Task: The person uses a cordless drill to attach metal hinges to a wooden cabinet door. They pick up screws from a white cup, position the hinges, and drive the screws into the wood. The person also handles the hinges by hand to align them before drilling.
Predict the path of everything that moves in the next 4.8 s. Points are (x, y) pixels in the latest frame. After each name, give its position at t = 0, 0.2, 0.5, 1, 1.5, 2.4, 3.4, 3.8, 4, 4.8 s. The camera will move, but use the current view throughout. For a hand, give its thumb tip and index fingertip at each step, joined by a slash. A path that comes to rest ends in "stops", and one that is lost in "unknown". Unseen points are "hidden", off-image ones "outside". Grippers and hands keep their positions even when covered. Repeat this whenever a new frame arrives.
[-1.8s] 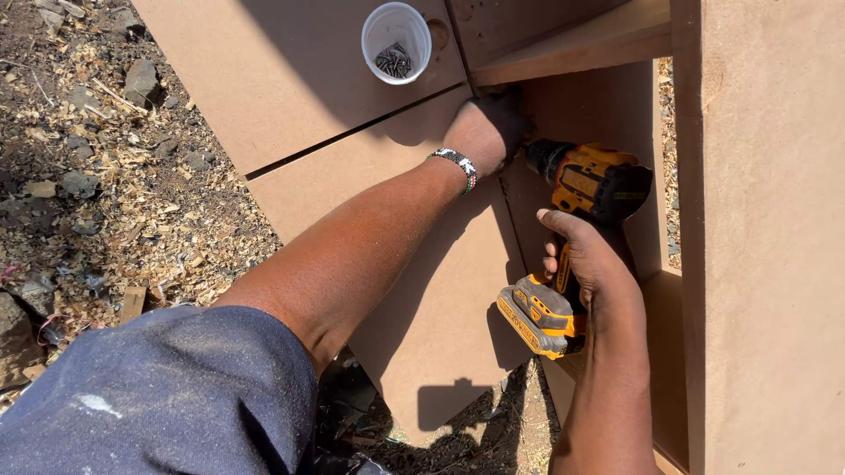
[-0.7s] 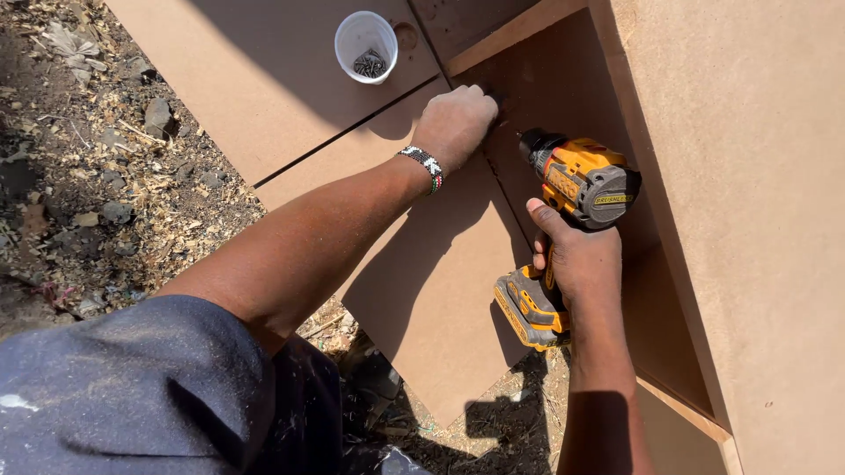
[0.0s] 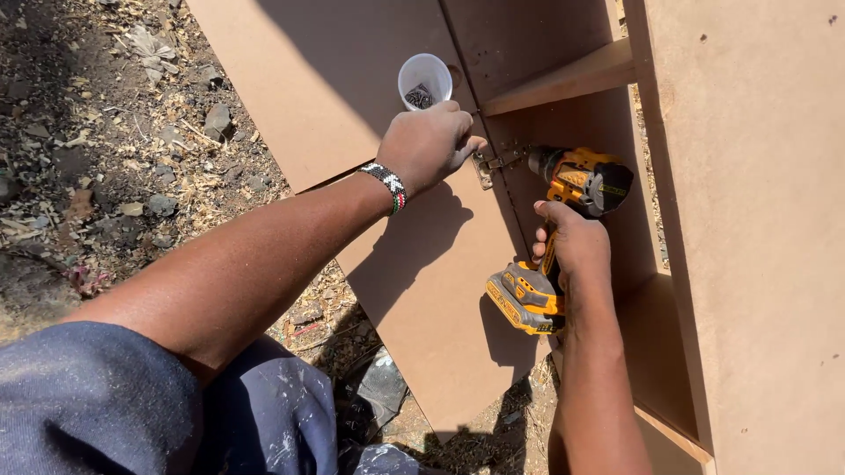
yellow and black cordless drill: (565, 215) (564, 209) (558, 205) (557, 198) (562, 203) (577, 229) (567, 222) (565, 221) (565, 216) (572, 215)
left hand: (470, 143)/(454, 146) (466, 186)/(468, 170) (471, 180)/(475, 157) (487, 147)/(485, 145) (485, 156)/(478, 160) (490, 152)/(482, 156) (470, 166)/(474, 148) (477, 166)/(482, 153) (478, 179)/(487, 156) (491, 169)/(489, 174)
right hand: (533, 212)/(534, 215) (533, 203)/(532, 206) (523, 202)/(526, 207) (512, 204)/(525, 216) (525, 209)/(527, 218) (537, 226)/(542, 230) (533, 221)/(532, 223) (533, 219)/(531, 225) (533, 225)/(543, 250) (539, 219)/(547, 231)

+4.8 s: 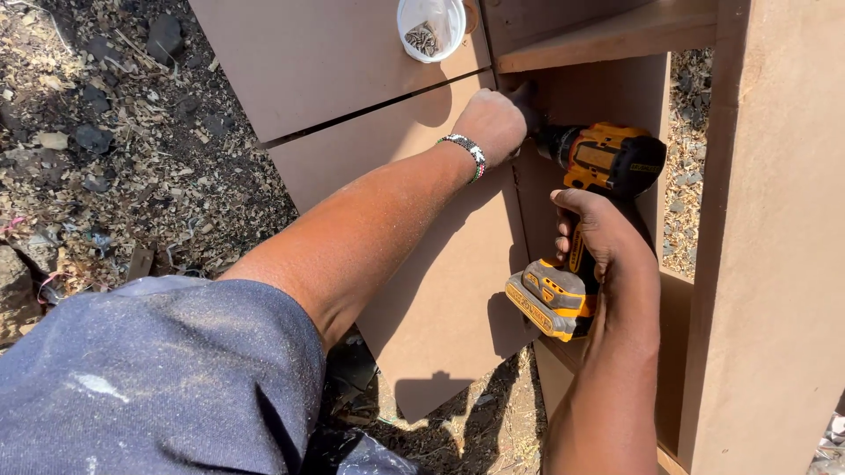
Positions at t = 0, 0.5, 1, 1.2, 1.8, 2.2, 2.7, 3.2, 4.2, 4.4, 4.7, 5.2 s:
yellow and black cordless drill: (591, 201) (588, 204) (595, 219) (607, 218) (577, 215) (581, 298) (564, 413) (559, 400) (578, 394) (579, 395) (580, 395) (580, 402)
left hand: (503, 135)/(501, 141) (499, 131)/(493, 135) (499, 127)/(497, 132) (515, 123)/(513, 115) (468, 113)/(463, 116) (472, 199)/(476, 194) (506, 284)/(516, 276) (512, 310)/(525, 303) (521, 318)/(525, 315) (521, 320)/(523, 314) (521, 322)/(523, 314) (519, 314)/(522, 314)
right hand: (553, 200)/(560, 215) (545, 209)/(547, 221) (557, 208)/(568, 230) (572, 204)/(583, 216) (547, 203)/(547, 213) (552, 287)/(549, 287) (543, 395)/(536, 394) (538, 383)/(533, 385) (558, 379)/(556, 393) (558, 382)/(557, 395) (558, 389)/(558, 390) (560, 383)/(558, 382)

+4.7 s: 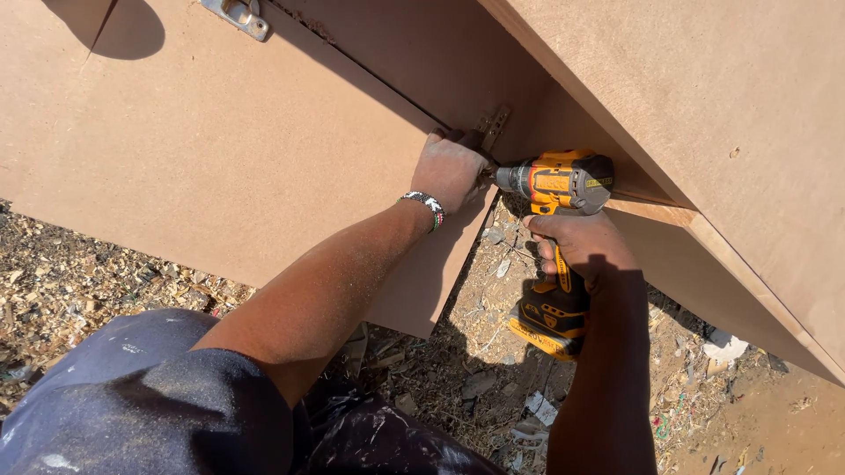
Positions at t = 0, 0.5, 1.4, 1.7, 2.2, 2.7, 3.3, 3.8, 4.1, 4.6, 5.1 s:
yellow and black cordless drill: (557, 223) (553, 232) (530, 215) (531, 217) (528, 216) (533, 206) (533, 208) (526, 213) (425, 155) (285, 120) (429, 171)
white plastic cup of screws: outside outside outside outside outside outside outside outside outside outside (239, 31)
left hand: (477, 188)/(475, 179) (471, 181)/(474, 179) (444, 158)/(448, 152) (445, 163)/(449, 158) (456, 166)/(453, 158) (461, 172)/(461, 162) (461, 171)/(464, 163) (438, 153)/(444, 145) (301, 61)/(310, 58) outside (195, 41)/(208, 46)
right hand: (531, 232)/(533, 233) (519, 227)/(522, 227) (497, 212)/(498, 215) (499, 215)/(500, 215) (495, 214)/(496, 217) (501, 208)/(510, 221) (500, 212)/(510, 226) (487, 206)/(497, 218) (369, 150)/(391, 175) (219, 118)/(253, 118) (384, 155)/(398, 167)

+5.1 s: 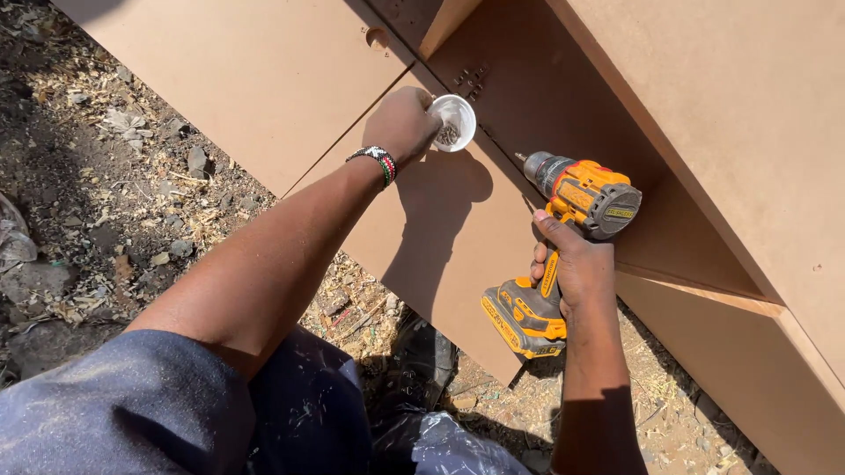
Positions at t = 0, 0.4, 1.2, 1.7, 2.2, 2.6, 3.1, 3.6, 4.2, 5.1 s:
yellow and black cordless drill: (568, 231) (582, 268) (638, 292) (636, 294) (621, 298) (631, 297) (621, 300) (619, 303) (614, 309) (627, 303)
white plastic cup of screws: (450, 123) (459, 146) stops
left hand: (422, 123)/(426, 128) (467, 112)/(437, 123) (540, 255)/(557, 236) (544, 274)/(560, 250) (549, 262)/(557, 245) (559, 261)/(556, 243) (599, 246)/(589, 234) (591, 244)/(588, 230) (591, 243)/(594, 226) (595, 212)/(576, 215)
right hand: (537, 214)/(543, 224) (558, 249)/(558, 250) (611, 278)/(611, 283) (610, 284)/(608, 286) (598, 290)/(596, 288) (602, 287)/(604, 313) (594, 291)/(597, 318) (594, 296)/(598, 317) (592, 301)/(614, 307) (598, 292)/(600, 293)

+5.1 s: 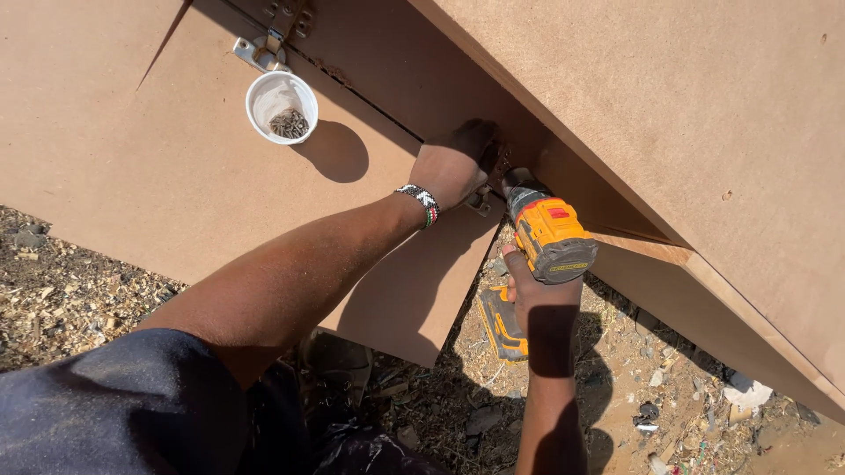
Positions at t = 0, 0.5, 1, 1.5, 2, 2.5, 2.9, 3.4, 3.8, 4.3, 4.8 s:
yellow and black cordless drill: (539, 257) (474, 223) (535, 237) (532, 229) (531, 233) (529, 240) (542, 229) (545, 231) (538, 238) (514, 226) (549, 236)
left hand: (495, 155)/(476, 162) (305, 116)/(301, 94) (396, 185)/(391, 187) (425, 180)/(426, 178) (446, 189)/(441, 175) (484, 166)/(500, 134) (506, 151)/(496, 125) (504, 159)/(496, 131) (499, 168)/(492, 134) (333, 102)/(329, 101) (403, 186)/(409, 179)
right hand: (506, 252)/(511, 251) (429, 223)/(431, 213) (503, 233)/(504, 230) (502, 229)/(504, 226) (496, 227)/(496, 230) (497, 233)/(504, 253) (509, 229)/(521, 252) (510, 231)/(524, 255) (505, 234)/(508, 240) (467, 223)/(475, 261) (512, 230)/(515, 229)

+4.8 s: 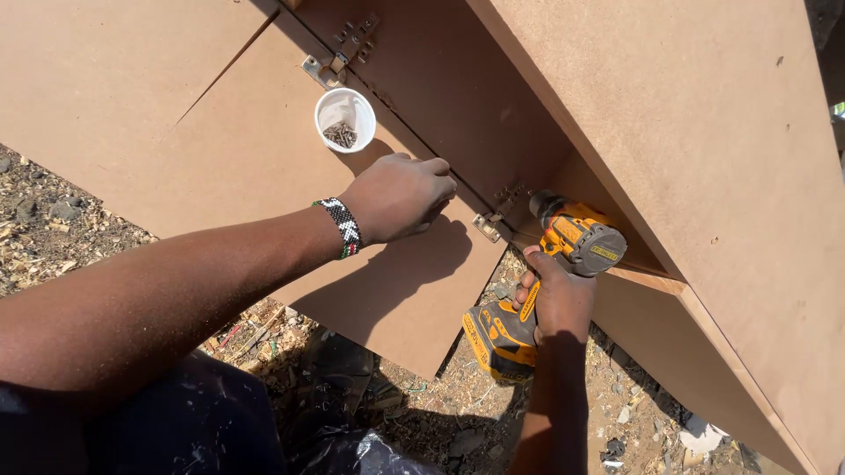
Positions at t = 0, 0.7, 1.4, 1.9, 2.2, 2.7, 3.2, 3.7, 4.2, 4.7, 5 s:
yellow and black cordless drill: (557, 261) (547, 259) (543, 262) (546, 266) (547, 267) (534, 270) (524, 274) (548, 286) (550, 280) (478, 237) (460, 192)
left hand: (431, 202)/(437, 197) (462, 233)/(468, 217) (467, 227)/(475, 219) (478, 240)/(476, 223) (492, 212)/(484, 201) (513, 215)/(515, 189) (505, 220)/(519, 189) (518, 203)/(519, 171) (481, 170)/(478, 168) (329, 137)/(335, 133) (344, 171)/(343, 164)
right hand: (525, 253)/(526, 253) (520, 250)/(518, 252) (516, 247)/(513, 253) (517, 254)/(517, 276) (522, 261)/(526, 286) (509, 270)/(522, 278) (497, 274)/(513, 290) (518, 278)/(517, 280) (517, 272)/(520, 262) (446, 249)/(453, 267) (451, 223)/(479, 187)

